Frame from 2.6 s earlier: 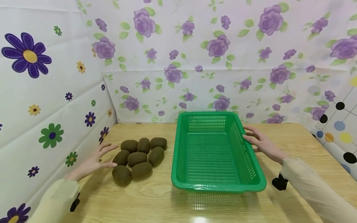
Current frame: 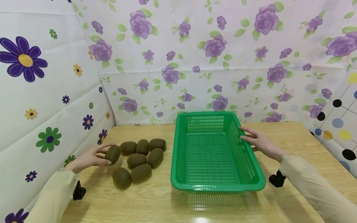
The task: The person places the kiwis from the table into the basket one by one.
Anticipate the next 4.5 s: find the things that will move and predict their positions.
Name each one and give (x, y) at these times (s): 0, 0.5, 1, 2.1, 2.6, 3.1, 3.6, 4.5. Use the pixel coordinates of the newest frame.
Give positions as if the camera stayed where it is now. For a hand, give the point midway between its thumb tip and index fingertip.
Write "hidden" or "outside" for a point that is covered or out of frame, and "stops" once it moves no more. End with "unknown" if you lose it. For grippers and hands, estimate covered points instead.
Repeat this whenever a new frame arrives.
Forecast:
brown kiwi: (113, 154) (117, 149) (131, 144) (181, 138) (209, 147) (225, 158) (228, 168) (228, 173)
left hand: (113, 152) (116, 147) (130, 141) (180, 135) (208, 145) (223, 156) (226, 166) (226, 170)

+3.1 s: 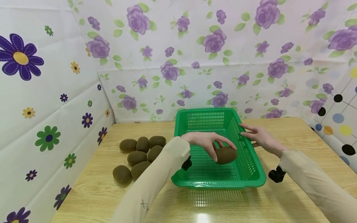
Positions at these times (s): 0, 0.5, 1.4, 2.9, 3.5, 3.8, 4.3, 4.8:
brown kiwi: (225, 155) (228, 165) (228, 170) (228, 174) stops
left hand: (223, 153) (226, 163) (226, 167) (196, 135) (163, 135) (148, 138) (134, 144) (127, 154)

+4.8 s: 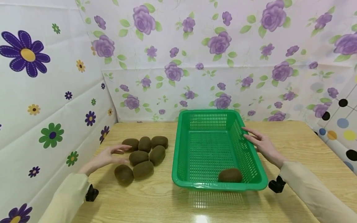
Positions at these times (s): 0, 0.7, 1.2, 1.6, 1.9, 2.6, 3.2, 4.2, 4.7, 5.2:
brown kiwi: (124, 175) (124, 175) (125, 174) (124, 175) (121, 175) (116, 160) (127, 146) (163, 124) (187, 122) (208, 128)
left hand: (129, 153) (123, 166) (123, 170) (123, 172) (120, 171) (115, 158) (125, 144) (160, 123) (184, 120) (205, 127)

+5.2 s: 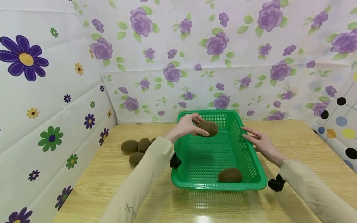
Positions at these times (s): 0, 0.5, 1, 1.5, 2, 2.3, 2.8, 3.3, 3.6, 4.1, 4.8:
brown kiwi: (207, 129) (217, 141) (223, 152) (224, 159) (226, 162) stops
left hand: (203, 128) (213, 139) (219, 149) (221, 155) (223, 157) (222, 156) (219, 142) (194, 127) (177, 122) (150, 119) (130, 134)

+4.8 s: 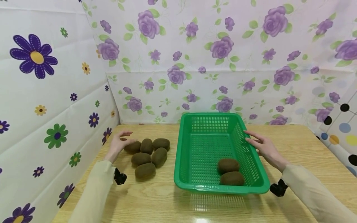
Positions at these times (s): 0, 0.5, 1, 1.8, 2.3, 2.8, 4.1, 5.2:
brown kiwi: (133, 147) (133, 147) (133, 147) (132, 146) (127, 149) (125, 141) (154, 124) (195, 120)
left hand: (134, 134) (130, 141) (131, 142) (131, 144) (127, 146) (124, 139) (153, 122) (192, 117)

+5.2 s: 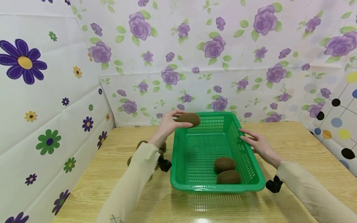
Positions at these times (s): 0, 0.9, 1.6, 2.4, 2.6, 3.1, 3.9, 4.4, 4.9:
brown kiwi: (189, 120) (214, 129) (219, 140) (221, 152) stops
left hand: (187, 117) (211, 127) (217, 138) (218, 148) (218, 148) (217, 141) (203, 119) (179, 108) (157, 112)

